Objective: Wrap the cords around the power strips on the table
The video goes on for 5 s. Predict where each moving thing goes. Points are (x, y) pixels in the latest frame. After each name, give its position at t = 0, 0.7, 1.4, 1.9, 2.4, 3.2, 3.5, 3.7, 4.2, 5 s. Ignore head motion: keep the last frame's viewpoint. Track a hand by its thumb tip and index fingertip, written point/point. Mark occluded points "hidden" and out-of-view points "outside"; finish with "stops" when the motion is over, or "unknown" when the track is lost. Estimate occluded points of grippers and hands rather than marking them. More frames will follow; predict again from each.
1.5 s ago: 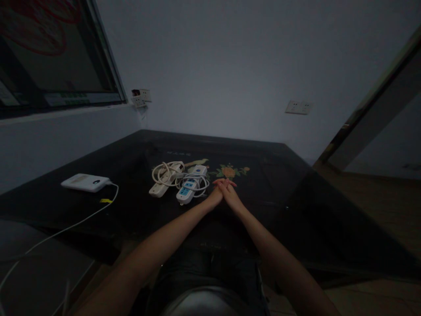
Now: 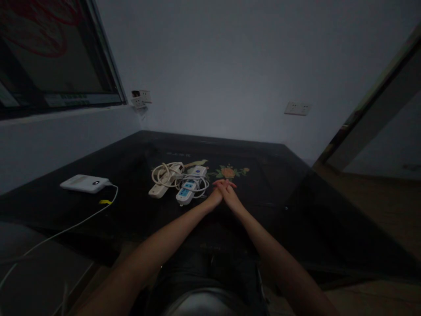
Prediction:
white power strip with blue sockets and cord: (192, 185) (192, 185) (192, 185) (192, 185) (192, 185) (191, 184) (194, 185) (203, 187) (235, 192) (238, 197)
left hand: (230, 182)/(238, 182) (228, 181)/(236, 184) (229, 181)/(236, 184) (228, 181)/(237, 183) (230, 176)/(236, 174) (181, 202)/(178, 194) (187, 202)/(185, 195) (197, 206)/(194, 200) (230, 214)/(225, 200) (223, 187)/(222, 196)
right hand: (218, 184)/(213, 185) (217, 183)/(213, 185) (217, 184)/(214, 184) (217, 184)/(213, 184) (218, 180)/(214, 173) (200, 170)/(200, 165) (202, 174)/(202, 167) (211, 175)/(211, 168) (243, 180)/(243, 174) (248, 178)/(246, 175)

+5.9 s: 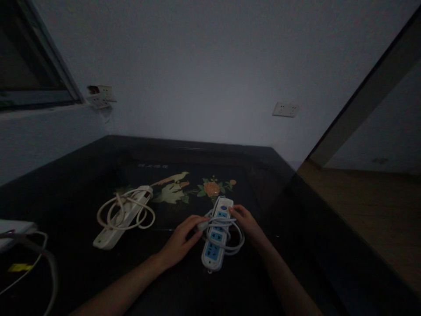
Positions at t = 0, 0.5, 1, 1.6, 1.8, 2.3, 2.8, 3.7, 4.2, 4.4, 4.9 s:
white power strip with blue sockets and cord: (218, 233) (216, 224) (217, 214) (213, 222) (212, 227) (210, 229) (206, 233) (205, 236) (201, 243) stops
left hand: (203, 231)/(210, 221) (192, 226)/(195, 213) (187, 239)/(189, 214) (187, 226)/(193, 208) (189, 231)/(194, 210) (190, 233)/(198, 216) (190, 240)/(199, 220) (193, 247)/(206, 245) (194, 240)/(199, 237) (190, 238)/(198, 236) (190, 239)/(203, 233)
right hand: (228, 208)/(230, 210) (231, 207)/(234, 199) (227, 223)/(233, 193) (233, 213)/(226, 202) (221, 219)/(220, 209) (220, 219)/(216, 211) (215, 228)/(206, 217) (216, 235)/(203, 230) (206, 248)/(194, 247) (207, 248)/(195, 249) (210, 248)/(197, 247)

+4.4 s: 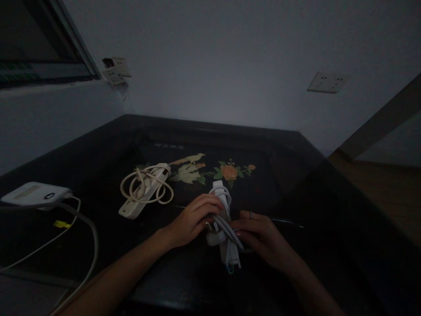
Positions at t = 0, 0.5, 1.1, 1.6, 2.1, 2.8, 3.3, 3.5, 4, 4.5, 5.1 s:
white power strip with blue sockets and cord: (225, 226) (224, 228) (218, 236) (222, 239) (228, 243) (228, 234) (224, 225) (227, 218) (227, 211) (226, 201) (224, 199)
left hand: (214, 219)/(223, 218) (213, 220)/(227, 216) (214, 219)/(221, 217) (214, 227)/(225, 224) (224, 226)/(234, 218) (218, 214)/(230, 212) (202, 208)/(208, 195) (226, 265)/(222, 216) (224, 227)/(227, 207) (215, 219)/(226, 205) (214, 214)/(227, 209)
right hand: (234, 232)/(220, 231) (238, 232)/(222, 229) (229, 231)/(219, 230) (231, 237)/(225, 240) (234, 237)/(230, 237) (242, 224)/(231, 219) (241, 219)/(231, 214) (244, 215)/(240, 212) (243, 213)/(238, 207) (249, 208)/(241, 202) (235, 213)/(234, 217)

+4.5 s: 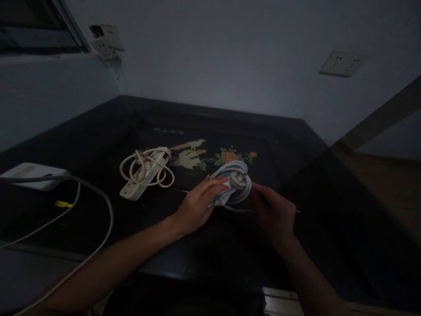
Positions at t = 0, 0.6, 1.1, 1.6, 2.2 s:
white power strip with blue sockets and cord: (229, 184) (226, 182) (228, 187) (223, 196) (216, 201)
left hand: (217, 201)/(229, 187) (216, 197)/(229, 192) (222, 205)/(234, 201) (218, 199)/(229, 186) (219, 198)/(225, 194)
right hand: (252, 192)/(244, 185) (237, 196)/(236, 200) (233, 191)/(235, 193) (229, 211)/(231, 203) (225, 210)/(224, 196)

